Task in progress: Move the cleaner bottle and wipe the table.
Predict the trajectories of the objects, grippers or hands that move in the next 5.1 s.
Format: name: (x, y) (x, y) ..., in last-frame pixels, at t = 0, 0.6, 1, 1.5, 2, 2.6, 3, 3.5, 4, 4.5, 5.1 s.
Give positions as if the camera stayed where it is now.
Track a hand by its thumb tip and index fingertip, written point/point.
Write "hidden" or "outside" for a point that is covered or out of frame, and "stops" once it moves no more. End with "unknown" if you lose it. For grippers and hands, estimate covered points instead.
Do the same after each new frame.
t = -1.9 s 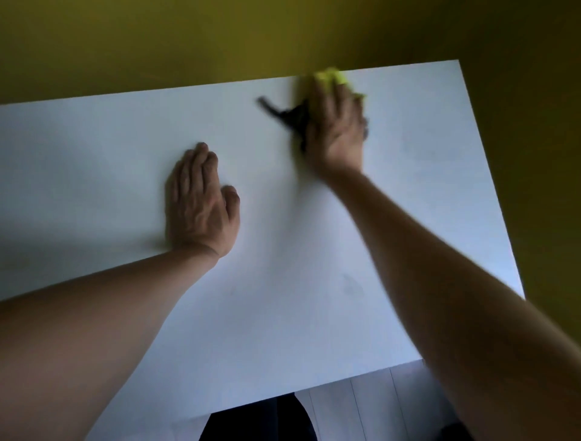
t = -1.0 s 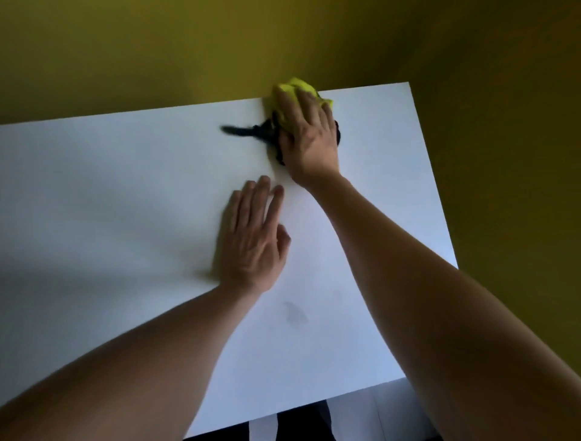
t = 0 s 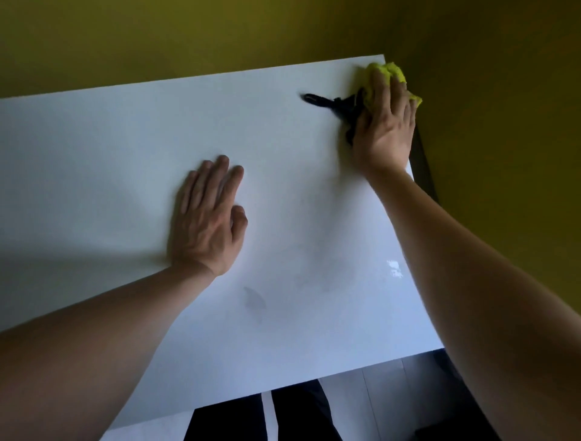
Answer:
yellow-green cloth with black trim and loop: (381, 95) (391, 137) (295, 198) (346, 216) (415, 234) (396, 272) (293, 324) (438, 303) (382, 194) (378, 67) (390, 97)
left hand: (233, 204)/(232, 164) (233, 204)/(233, 166) (232, 206)/(233, 168) (231, 205)/(232, 167) (231, 204)/(233, 167) (231, 205)/(233, 168) (231, 204)/(234, 168) (233, 209)/(234, 173) (300, 176)/(303, 147) (310, 147)/(314, 116) (311, 147)/(315, 114)
right hand: (371, 113)/(385, 75) (376, 155)/(394, 117) (279, 224)/(284, 183) (321, 241)/(346, 201) (397, 252)/(425, 217) (375, 291)/(400, 253) (277, 353)/(290, 314) (418, 317)/(455, 290) (361, 203)/(386, 174) (369, 74)/(397, 60) (383, 102)/(402, 98)

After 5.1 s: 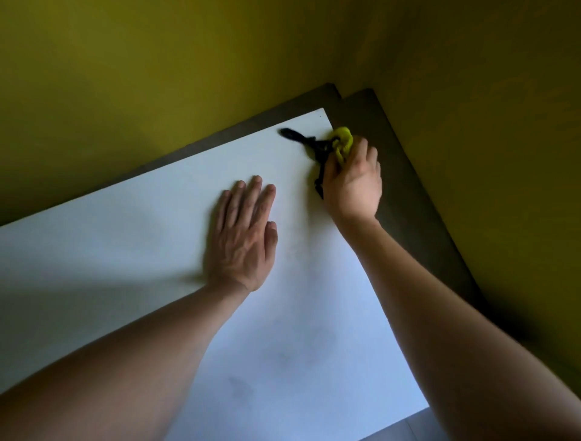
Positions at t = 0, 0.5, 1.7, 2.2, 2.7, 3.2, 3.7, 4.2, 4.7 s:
yellow-green cloth with black trim and loop: (338, 149) (359, 196) (380, 239) (411, 305) (449, 386) (340, 433) (438, 384) outside (348, 435)
left hand: (269, 219)/(266, 184) (266, 220)/(264, 184) (267, 222)/(267, 186) (293, 264)/(298, 229) (236, 409)/(248, 360) (236, 405)/(249, 358) stops
right hand: (331, 157)/(351, 146) (352, 210)/(369, 194) (372, 251)/(394, 237) (402, 317)/(426, 299) (439, 392)/(466, 385) (318, 437)/outside (421, 386)/(462, 398) outside (325, 438)/outside

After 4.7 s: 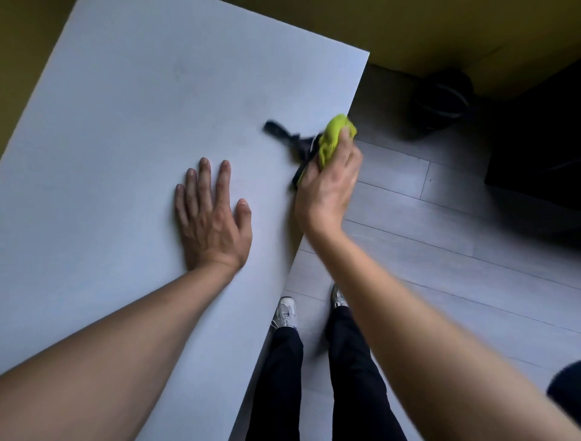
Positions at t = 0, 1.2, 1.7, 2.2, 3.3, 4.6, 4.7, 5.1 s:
yellow-green cloth with black trim and loop: (328, 144) (310, 186) (259, 329) (298, 228) (224, 429) (235, 395) (235, 397) outside
left hand: (238, 201)/(218, 163) (202, 339)/(195, 301) (191, 365)/(188, 322) (190, 363)/(189, 322) (185, 372)/(186, 327) outside stops
right hand: (317, 164)/(345, 133) (299, 209)/(329, 177) (247, 354)/(279, 312) (284, 248)/(318, 219) outside/(242, 411) (225, 416)/(255, 385) (227, 418)/(257, 388) outside

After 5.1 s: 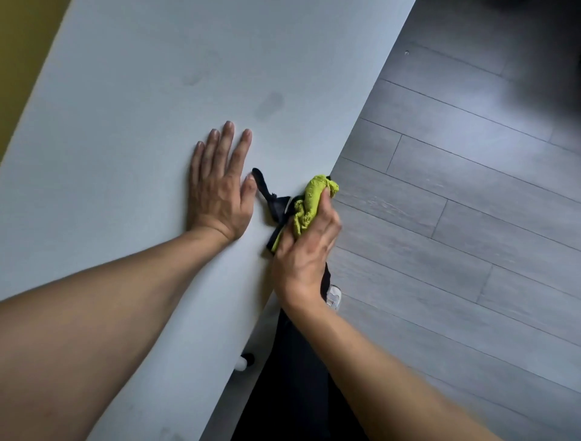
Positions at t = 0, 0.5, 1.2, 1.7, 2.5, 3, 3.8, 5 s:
yellow-green cloth with black trim and loop: (305, 206) (352, 107) (336, 134) (315, 178) (279, 250) (208, 398) outside (90, 417)
left hand: (249, 174)/(241, 131) (249, 175)/(241, 129) (242, 172)/(241, 131) (160, 319)/(149, 283) (158, 327)/(147, 290) (154, 332)/(148, 293) outside/(115, 429) outside/(110, 440)
right hand: (291, 228)/(323, 190) (339, 132)/(374, 103) (327, 157)/(361, 126) (308, 198)/(340, 170) (270, 269)/(302, 245) (195, 416)/(230, 379) outside/(203, 434) (126, 423)/(66, 413)

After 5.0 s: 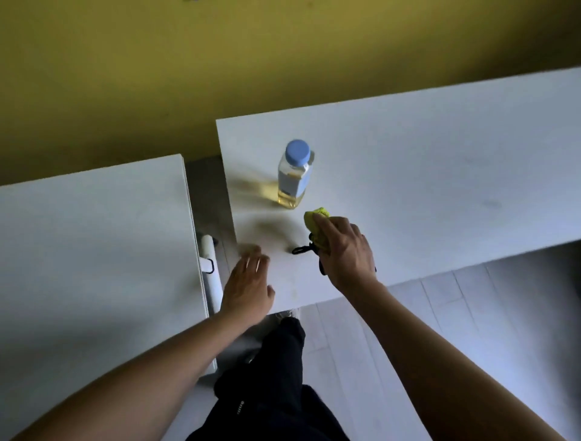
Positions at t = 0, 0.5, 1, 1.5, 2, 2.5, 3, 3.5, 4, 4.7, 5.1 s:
yellow-green cloth with black trim and loop: (320, 231) (341, 228) (356, 234) (293, 263) (255, 309) (244, 272) (249, 277) (247, 256) (235, 184) (226, 151) (223, 134)
clear bottle of yellow liquid with blue cap: (294, 175) (297, 169) (338, 148) stops
left hand: (270, 280)/(266, 254) (309, 187)/(285, 181) (343, 181)/(308, 174) (344, 303)/(319, 299) (347, 291)/(318, 299) (328, 278)/(300, 274) (326, 279)/(300, 275) (307, 257)/(294, 246) (301, 253)/(292, 240) (278, 209)/(258, 193) (279, 208)/(260, 191)
right hand: (326, 252)/(317, 218) (351, 250)/(335, 218) (357, 248)/(338, 222) (312, 271)/(281, 273) (278, 318)/(259, 324) (244, 274)/(229, 272) (250, 278)/(233, 287) (249, 263)/(230, 267) (235, 186)/(219, 197) (227, 155)/(216, 160) (222, 135)/(210, 138)

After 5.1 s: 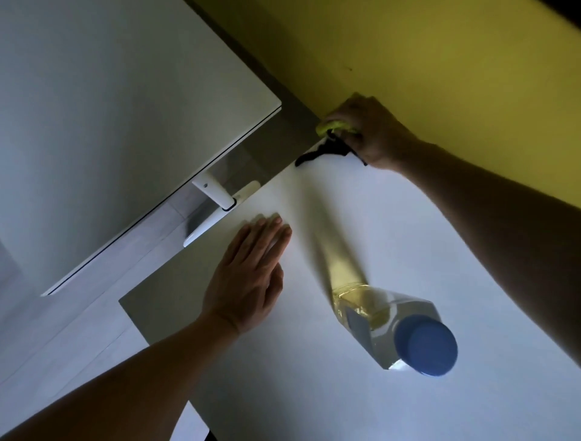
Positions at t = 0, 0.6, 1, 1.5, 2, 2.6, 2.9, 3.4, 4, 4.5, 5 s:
yellow-green cloth with black trim and loop: (338, 135) (357, 129) (429, 203) (384, 158) (445, 223) (481, 258) (466, 264) (460, 267) (479, 281) (445, 249) (544, 345)
left hand: (275, 262)/(282, 224) (278, 263)/(284, 226) (340, 220)/(350, 188) (348, 214)/(358, 184) (351, 213)/(361, 182) (341, 228)/(350, 192) (318, 241)/(328, 204) (363, 236)/(365, 214) (472, 334)/(453, 298) (436, 380)/(431, 325) (432, 373)/(430, 322)
right hand: (333, 134)/(323, 123) (352, 120)/(357, 100) (423, 201)/(431, 181) (379, 152)/(389, 135) (442, 215)/(451, 200) (480, 252)/(487, 241) (462, 259)/(468, 244) (458, 263)/(464, 246) (475, 278)/(479, 258) (445, 242)/(448, 221) (548, 340)/(540, 318)

